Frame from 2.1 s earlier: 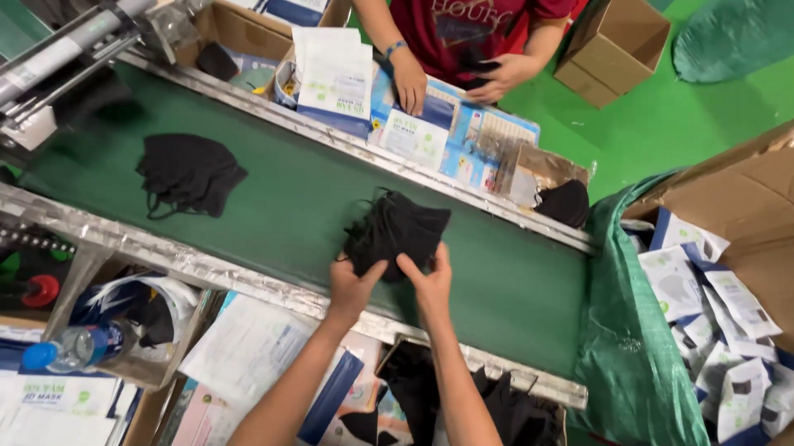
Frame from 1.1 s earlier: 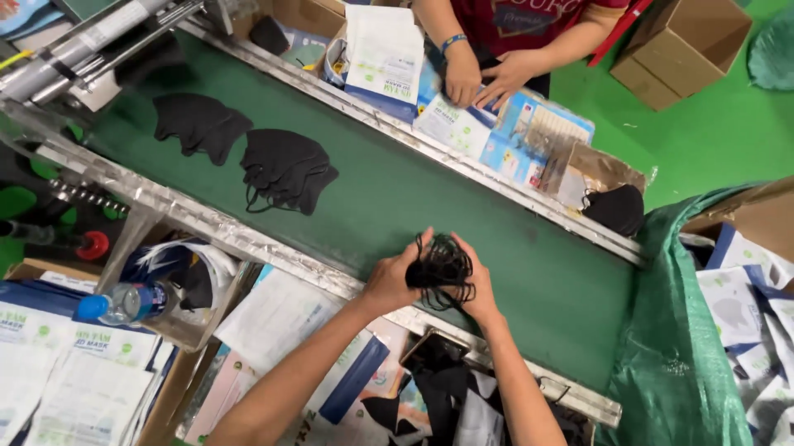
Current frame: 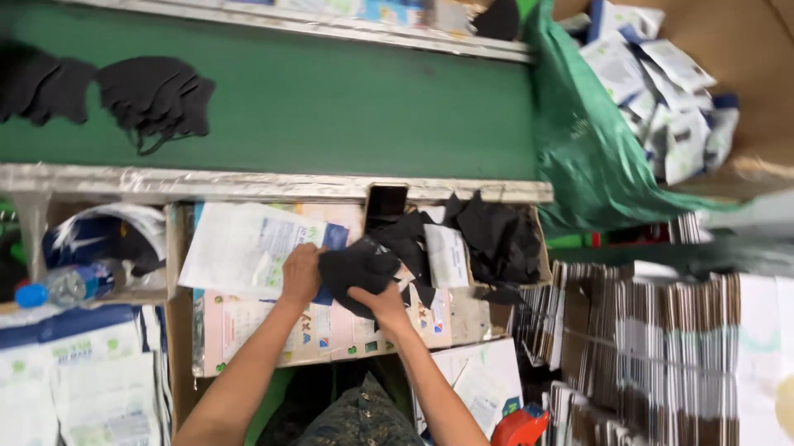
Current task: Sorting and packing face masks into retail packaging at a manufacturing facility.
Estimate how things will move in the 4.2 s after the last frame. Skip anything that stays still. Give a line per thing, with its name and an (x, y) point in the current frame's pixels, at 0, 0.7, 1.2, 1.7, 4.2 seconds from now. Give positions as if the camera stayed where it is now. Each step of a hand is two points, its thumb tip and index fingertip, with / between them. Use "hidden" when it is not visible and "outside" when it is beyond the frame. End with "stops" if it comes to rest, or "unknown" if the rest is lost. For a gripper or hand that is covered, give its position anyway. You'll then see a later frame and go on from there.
stack of black face masks: (357, 273) (338, 307) hidden hidden hidden
white and blue mask pouch: (263, 251) (323, 291) (406, 372) (500, 367) hidden
left hand: (323, 262)/(324, 252) (327, 322)/(334, 284) (405, 377)/(410, 347) (494, 351)/(490, 340) (410, 343)/(406, 334)
right hand: (351, 292)/(352, 278) (342, 331)/(347, 322) (411, 389)/(409, 378) (509, 358)/(516, 355) (420, 294)/(420, 291)

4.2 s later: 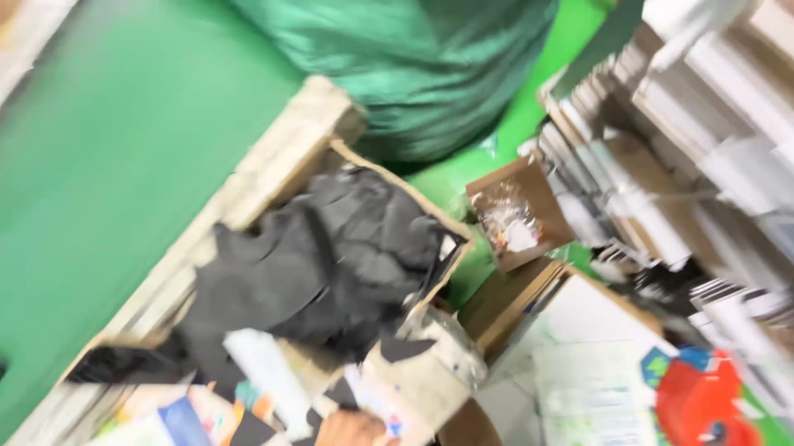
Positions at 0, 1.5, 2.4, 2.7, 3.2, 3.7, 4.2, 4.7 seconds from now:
white and blue mask pouch: (270, 378) (276, 381) outside outside outside outside stops
left hand: (391, 440)/(378, 429) outside outside outside outside outside outside outside
right hand: (408, 315)/(409, 307) outside outside outside outside outside (276, 294)/(269, 255) (335, 284)/(341, 224)

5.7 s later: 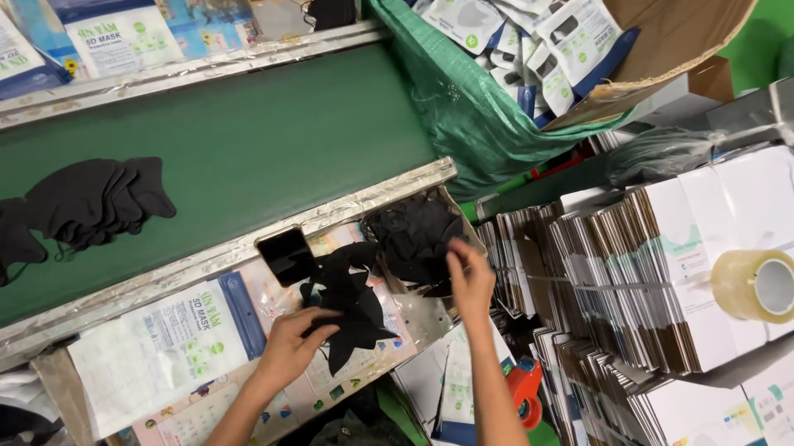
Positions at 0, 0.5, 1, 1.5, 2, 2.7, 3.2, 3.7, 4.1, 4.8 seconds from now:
bunch of black face masks: (350, 330) (350, 330) (373, 308) (328, 392) (304, 343) (353, 334) (355, 329) (345, 356) (362, 383) (341, 356)
left hand: (336, 330)/(339, 308) (339, 335)/(339, 327) (389, 298)/(388, 297) (305, 399)/(314, 387) (291, 345)/(267, 303) (339, 341)/(341, 328) (376, 323)/(371, 327) (320, 377)/(341, 360) (340, 376)/(354, 358) (333, 362)/(337, 347)
right hand: (446, 257)/(448, 244) (408, 274)/(424, 240) (434, 254)/(437, 249) (416, 292)/(406, 281) (367, 338)/(360, 325) (474, 225)/(471, 218) (437, 257)/(431, 247) (456, 289)/(452, 287) (369, 402)/(365, 359) (435, 243)/(455, 225)

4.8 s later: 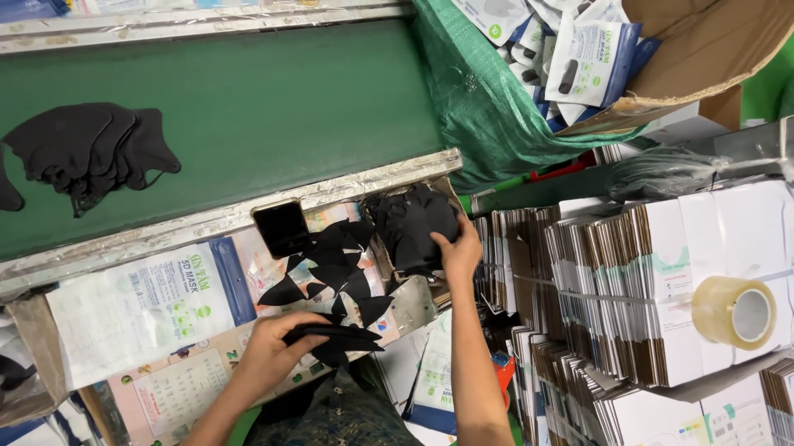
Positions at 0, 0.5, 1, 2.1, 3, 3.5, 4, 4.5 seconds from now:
bunch of black face masks: (333, 334) (355, 329) (307, 336) (260, 363) (304, 329) (329, 332) (272, 365) (297, 370)
left hand: (324, 340)/(329, 326) (324, 334)/(346, 319) (291, 344)/(291, 318) (244, 367)/(253, 351) (285, 340)/(295, 316) (234, 383)/(237, 346) (261, 378)/(259, 358) (274, 387)/(279, 375)
right hand: (434, 233)/(456, 217) (415, 290)/(411, 273) (414, 232)/(442, 221) (415, 256)/(418, 247) (343, 313)/(339, 282) (319, 346)/(336, 328) (279, 372)/(313, 327) (295, 368)/(305, 330)

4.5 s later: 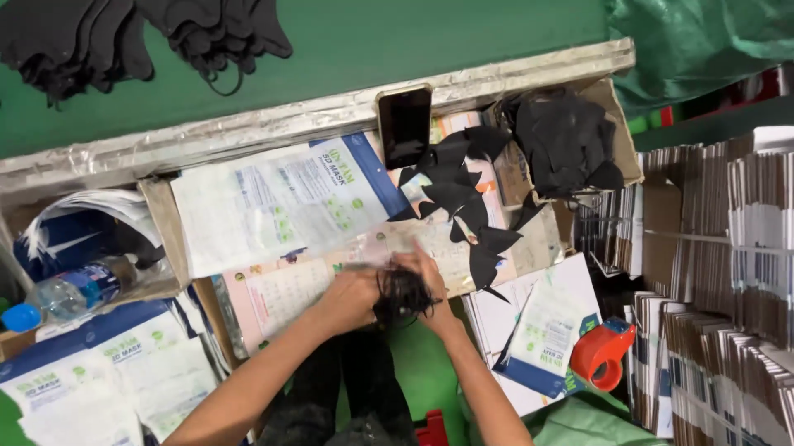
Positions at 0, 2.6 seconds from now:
bunch of black face masks: (402, 292) (560, 402)
right hand: (397, 291)/(411, 251) (548, 439)/(558, 419)

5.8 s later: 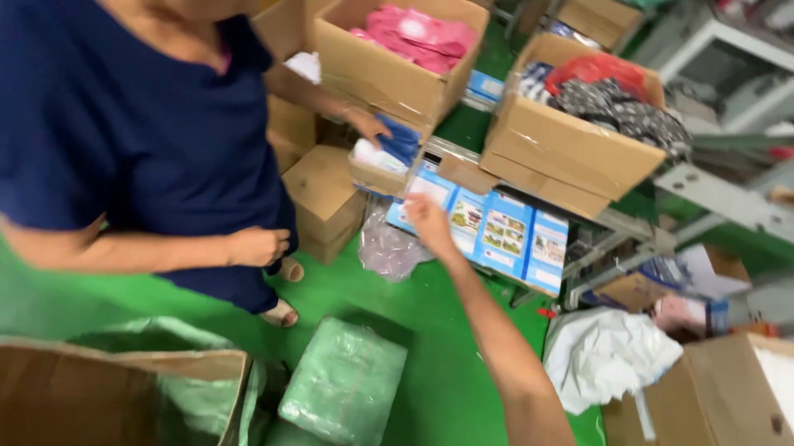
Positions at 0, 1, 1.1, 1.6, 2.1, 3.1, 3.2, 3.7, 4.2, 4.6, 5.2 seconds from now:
black and white patterned cloth: (618, 114) (618, 114) (618, 114) (618, 124) (619, 131) (632, 115) (630, 113) (620, 101) stops
right hand: (406, 217)/(410, 209) (462, 171)/(456, 163) (507, 115)/(501, 110) (568, 138)/(562, 130) (566, 121)/(562, 121) (578, 122)/(571, 120) (578, 121)/(571, 116) (553, 83)/(551, 82) (545, 86)/(535, 82) (532, 84)/(531, 77) (533, 90)/(528, 90)

